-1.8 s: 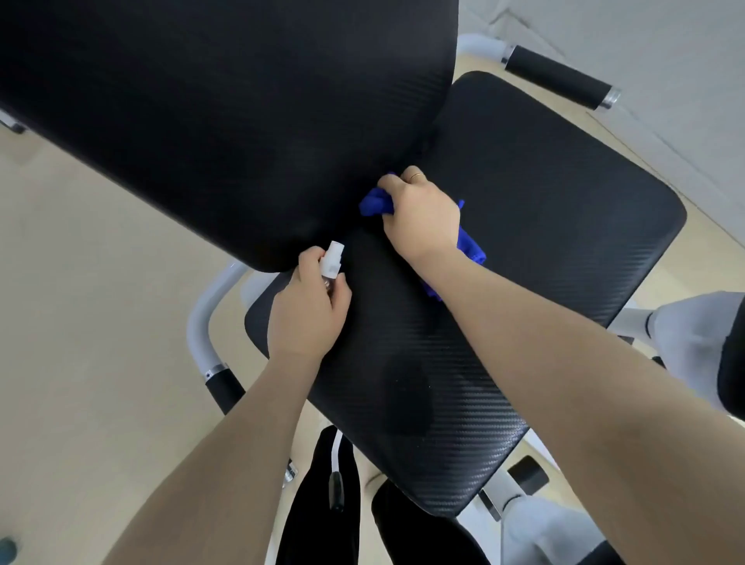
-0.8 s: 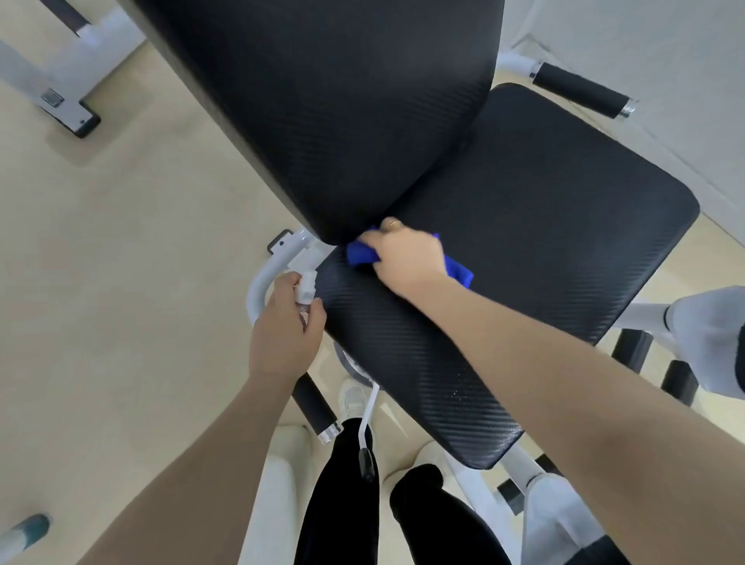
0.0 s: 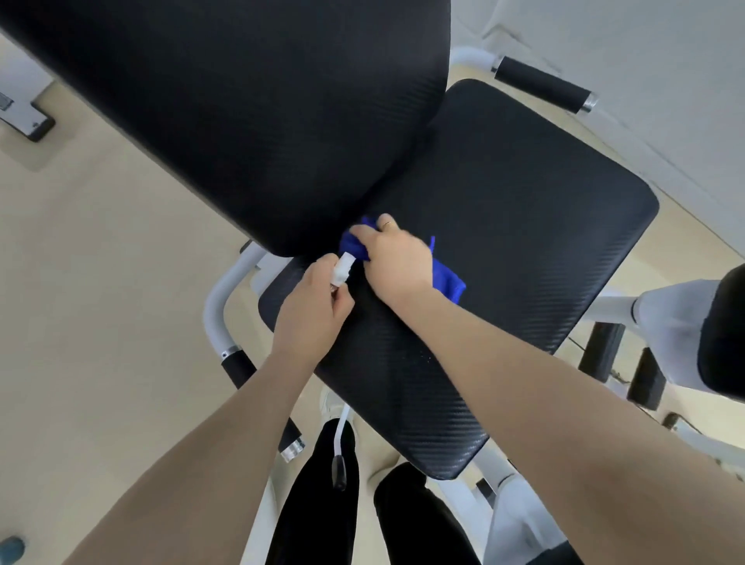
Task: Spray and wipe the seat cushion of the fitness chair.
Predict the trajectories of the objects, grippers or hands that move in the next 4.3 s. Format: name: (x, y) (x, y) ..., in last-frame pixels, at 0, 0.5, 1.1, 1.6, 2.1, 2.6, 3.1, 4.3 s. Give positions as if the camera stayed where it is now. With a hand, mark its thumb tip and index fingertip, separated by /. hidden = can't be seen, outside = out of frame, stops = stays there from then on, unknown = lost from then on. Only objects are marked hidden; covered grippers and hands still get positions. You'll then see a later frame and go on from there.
small clear spray bottle with white nozzle: (339, 277) (344, 278) (379, 328) (409, 409) (379, 400) (350, 392) (323, 383) (282, 342)
blue cleaning cloth: (402, 259) (435, 261) (493, 348) (526, 351) (512, 365) (504, 372) (439, 412) (427, 331)
left hand: (341, 282)/(339, 263) (343, 282)/(340, 255) (382, 335)/(376, 309) (419, 417)/(422, 390) (425, 448)/(422, 420) (324, 415)/(319, 382) (331, 387)/(307, 367) (296, 348)/(281, 337)
right hand: (375, 246)/(359, 219) (407, 256)/(388, 229) (467, 344)/(444, 318) (522, 326)/(498, 308) (506, 341)/(485, 323) (491, 347)/(476, 329) (425, 417)/(406, 385) (401, 308)/(389, 282)

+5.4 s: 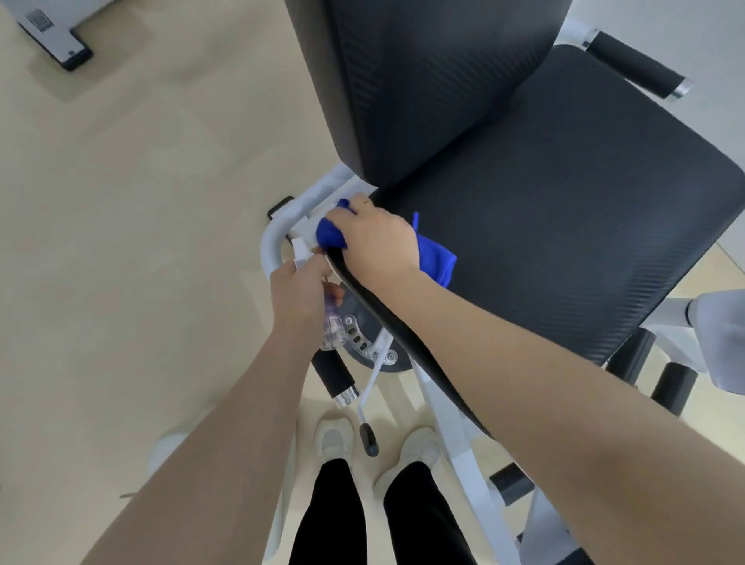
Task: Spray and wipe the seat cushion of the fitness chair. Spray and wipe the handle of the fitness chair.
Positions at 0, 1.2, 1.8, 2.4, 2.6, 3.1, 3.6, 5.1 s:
small clear spray bottle with white nozzle: (319, 291) (356, 320) (407, 348) (468, 351) (480, 349) (517, 335) (607, 300) hidden
blue cleaning cloth: (393, 247) (462, 343) (519, 404) (517, 411) (608, 314) (625, 296) (581, 372) (703, 143)
left hand: (323, 273)/(328, 266) (372, 309)/(367, 315) (419, 354)/(415, 352) (480, 365)/(471, 344) (483, 359)/(483, 344) (530, 333)/(526, 318) (622, 305)/(631, 256) (641, 37)/(656, 12)
right hand: (356, 234)/(341, 215) (417, 362)/(387, 347) (483, 427)/(451, 413) (506, 433)/(474, 405) (600, 300)/(595, 266) (623, 291)/(621, 261) (572, 353)/(555, 317) (730, 88)/(726, 81)

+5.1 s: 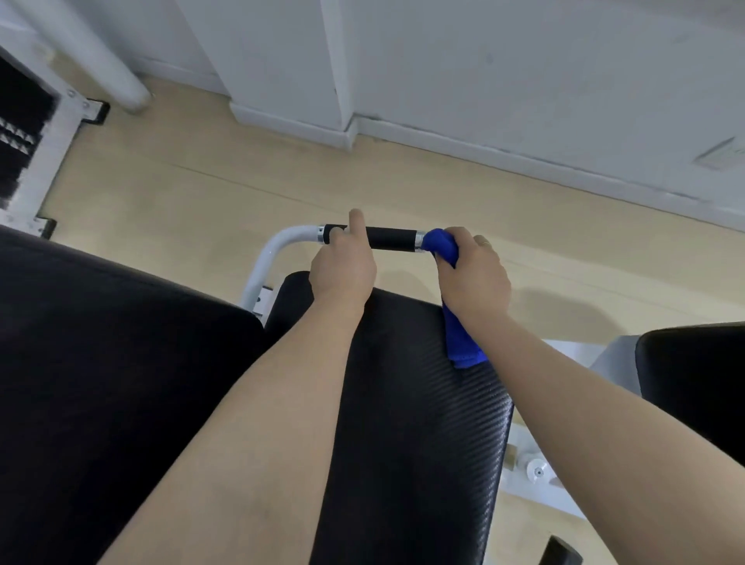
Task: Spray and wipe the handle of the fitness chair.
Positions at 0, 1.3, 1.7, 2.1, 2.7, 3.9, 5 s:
blue cleaning cloth: (458, 303) (404, 247) (399, 232) (377, 235) (419, 232) (355, 248) (360, 235)
left hand: (346, 247)/(348, 213) (308, 245)/(300, 239) stops
right hand: (446, 250)/(444, 236) (382, 221)/(386, 216) (366, 213)/(387, 217) (353, 223)/(358, 221) (393, 212)/(409, 230) (324, 217)/(330, 212) (344, 248)/(330, 238)

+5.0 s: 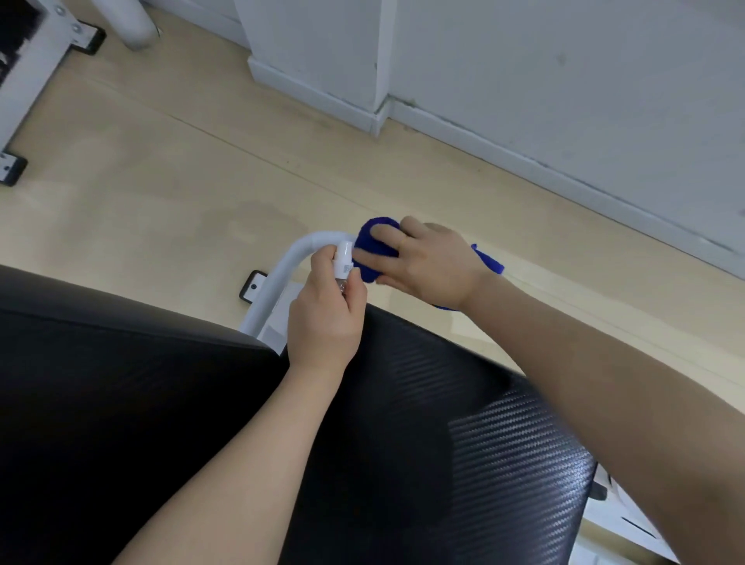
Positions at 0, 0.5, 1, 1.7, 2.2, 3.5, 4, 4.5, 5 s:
small clear spray bottle with white nozzle: (342, 268) (340, 267) (343, 269) (341, 269) (355, 286) outside outside outside outside
blue cleaning cloth: (407, 256) (441, 268) (419, 269) (419, 268) (477, 275) outside outside outside outside
left hand: (348, 270)/(336, 256) (349, 267)/(335, 254) (348, 269)/(335, 253) (348, 268)/(335, 253) (361, 290)/(348, 258) outside outside outside outside
right hand: (385, 269)/(369, 253) (423, 287)/(423, 296) (378, 221)/(386, 241) (398, 232)/(429, 255) (496, 243)/(503, 249) outside outside outside outside

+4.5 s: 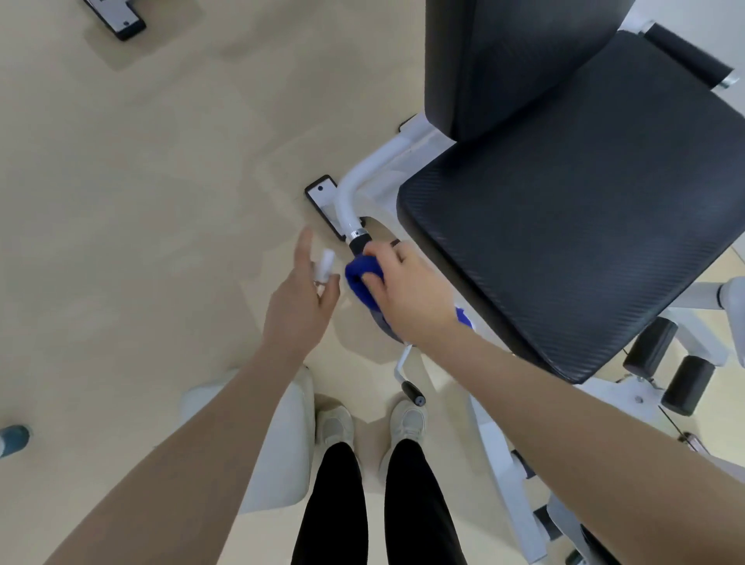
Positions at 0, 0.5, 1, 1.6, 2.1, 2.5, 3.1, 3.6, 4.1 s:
small clear spray bottle with white nozzle: (324, 273) (320, 252) (333, 267) (328, 265) (329, 267) (328, 270) (314, 291) (343, 286) (314, 286)
blue cleaning cloth: (382, 291) (393, 293) (389, 291) (414, 321) (416, 323) (380, 299) (383, 308) (403, 323) (381, 308)
left hand: (331, 270)/(313, 225) (340, 230)/(330, 232) (347, 232)/(347, 241) (347, 228)/(347, 238) (346, 229)/(346, 239) (345, 235)/(345, 245) (321, 258)/(324, 260) (355, 251)/(355, 261) (318, 251)/(321, 253)
right hand: (368, 269)/(369, 248) (383, 246)/(385, 251) (361, 239)/(378, 241) (378, 262)/(395, 280) (379, 270)/(390, 296) (368, 289)/(360, 245) (361, 284)/(350, 285) (399, 273)/(396, 291) (370, 302)/(352, 280)

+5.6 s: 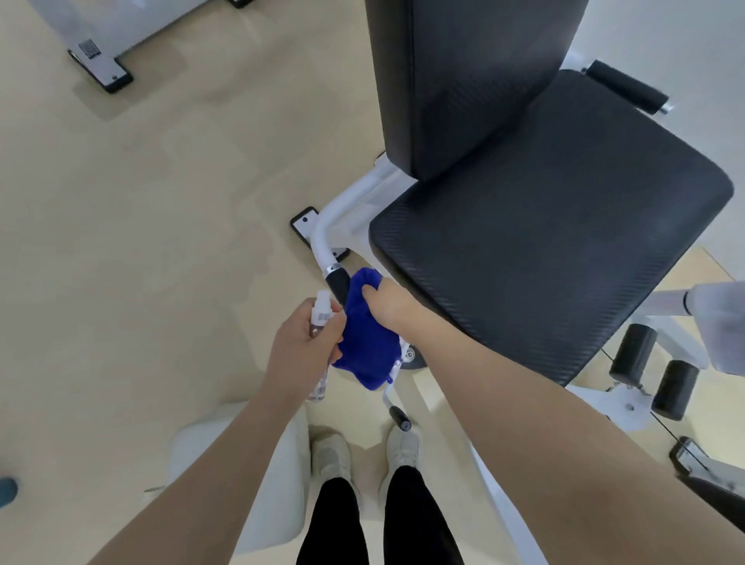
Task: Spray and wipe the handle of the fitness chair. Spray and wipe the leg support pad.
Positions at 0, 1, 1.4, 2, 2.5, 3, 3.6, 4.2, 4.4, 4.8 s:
small clear spray bottle with white nozzle: (319, 340) outside outside outside outside outside outside outside outside outside
blue cleaning cloth: (367, 330) (740, 562) outside outside outside outside outside outside (733, 548) outside
black oval leg support pad: (716, 501) outside outside outside outside outside outside outside outside outside
left hand: (335, 315)/(342, 318) outside outside (716, 561)/outside outside (715, 520)/outside outside outside outside outside
right hand: (368, 287)/(367, 305) outside outside/(670, 549) outside outside outside outside outside outside outside

